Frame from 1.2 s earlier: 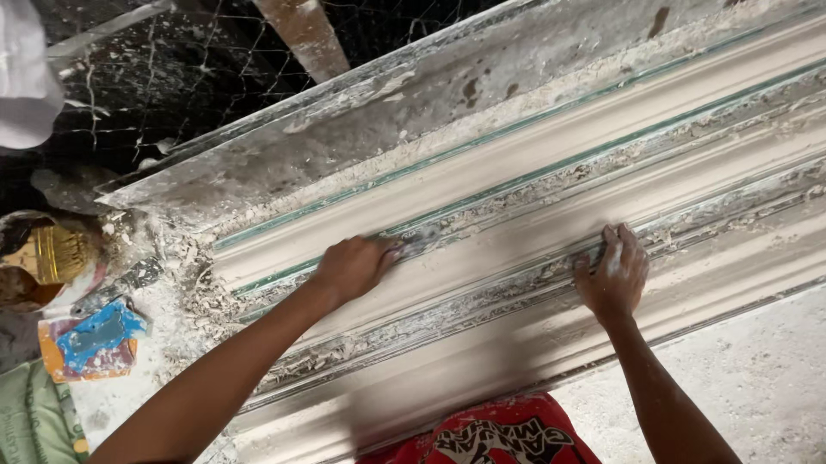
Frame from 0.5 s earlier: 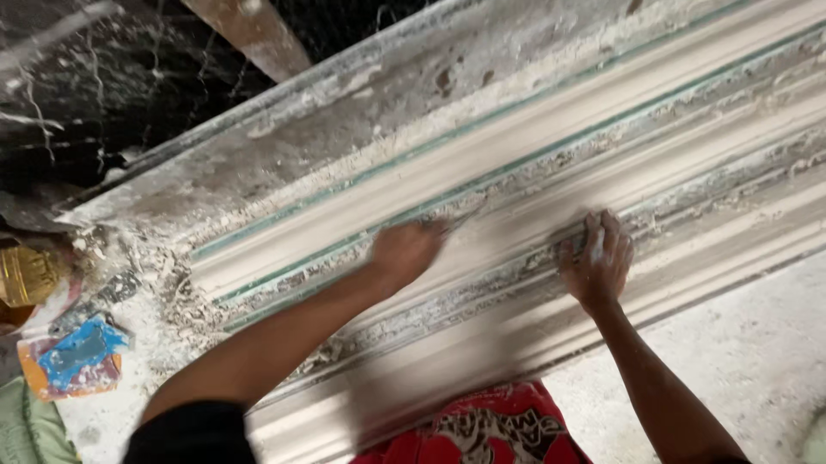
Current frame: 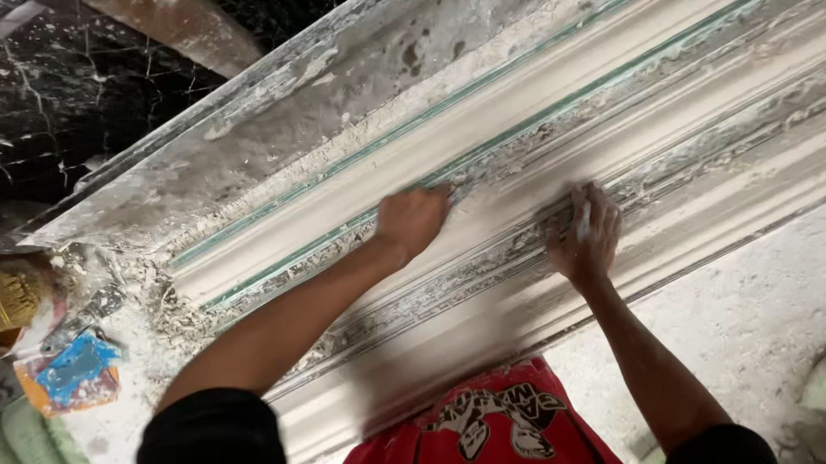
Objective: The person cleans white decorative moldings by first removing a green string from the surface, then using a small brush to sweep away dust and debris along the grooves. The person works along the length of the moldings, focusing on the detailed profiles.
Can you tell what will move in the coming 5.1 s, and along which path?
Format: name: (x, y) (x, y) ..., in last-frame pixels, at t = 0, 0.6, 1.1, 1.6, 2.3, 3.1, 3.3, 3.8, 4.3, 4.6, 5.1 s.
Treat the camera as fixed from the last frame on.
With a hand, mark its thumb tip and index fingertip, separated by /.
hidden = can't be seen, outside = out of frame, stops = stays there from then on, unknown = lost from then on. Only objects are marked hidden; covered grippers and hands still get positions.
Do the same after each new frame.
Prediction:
small metal scraper: (454, 195) (480, 167) (463, 182) (434, 184) (604, 114) (608, 88) (488, 163) (592, 97) (693, 48) (598, 95) (710, 26)
left hand: (439, 208)/(432, 202) (464, 185)/(459, 172) (440, 202)/(447, 183) (434, 196)/(447, 166) (571, 131)/(577, 114) (588, 112)/(599, 90) (483, 175)/(494, 150) (570, 118)/(589, 94) (646, 76)/(667, 55) (577, 124)/(597, 96) (690, 52)/(694, 37)
right hand: (554, 221)/(579, 188) (554, 210)/(577, 181) (525, 224)/(550, 196) (659, 148)/(688, 113) (663, 129)/(697, 96) (653, 138)/(685, 105) (649, 149)/(680, 118) (693, 156)/(707, 115) (823, 56)/outside (825, 58)/outside (821, 58)/outside

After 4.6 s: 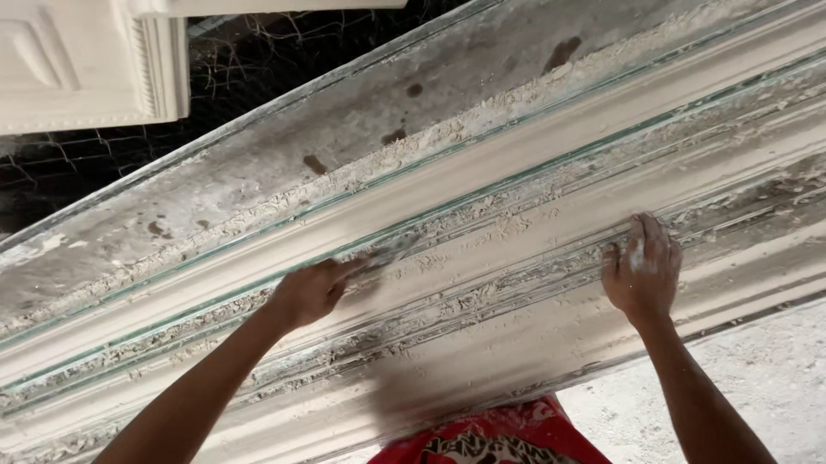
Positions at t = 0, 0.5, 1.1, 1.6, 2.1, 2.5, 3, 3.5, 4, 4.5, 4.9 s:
small metal scraper: (377, 256) (477, 212) (543, 199) (476, 235) (434, 248) (588, 170) (562, 177) (458, 220) (546, 193) (593, 178) (689, 158)
left hand: (352, 279)/(374, 257) (455, 232)/(469, 217) (506, 214)/(534, 196) (436, 248)/(476, 234) (393, 268)/(436, 246) (540, 189)/(561, 177) (525, 205)/(549, 184) (455, 228)/(457, 212) (524, 213)/(526, 198) (551, 198)/(573, 178) (636, 183)/(647, 170)
right hand: (613, 247)/(637, 219) (608, 246)/(629, 215) (605, 242)/(631, 213) (602, 244)/(628, 214) (593, 247)/(618, 218) (571, 259)/(590, 227) (764, 180)/(789, 149) (763, 190)/(784, 161) (760, 200)/(781, 169) stops

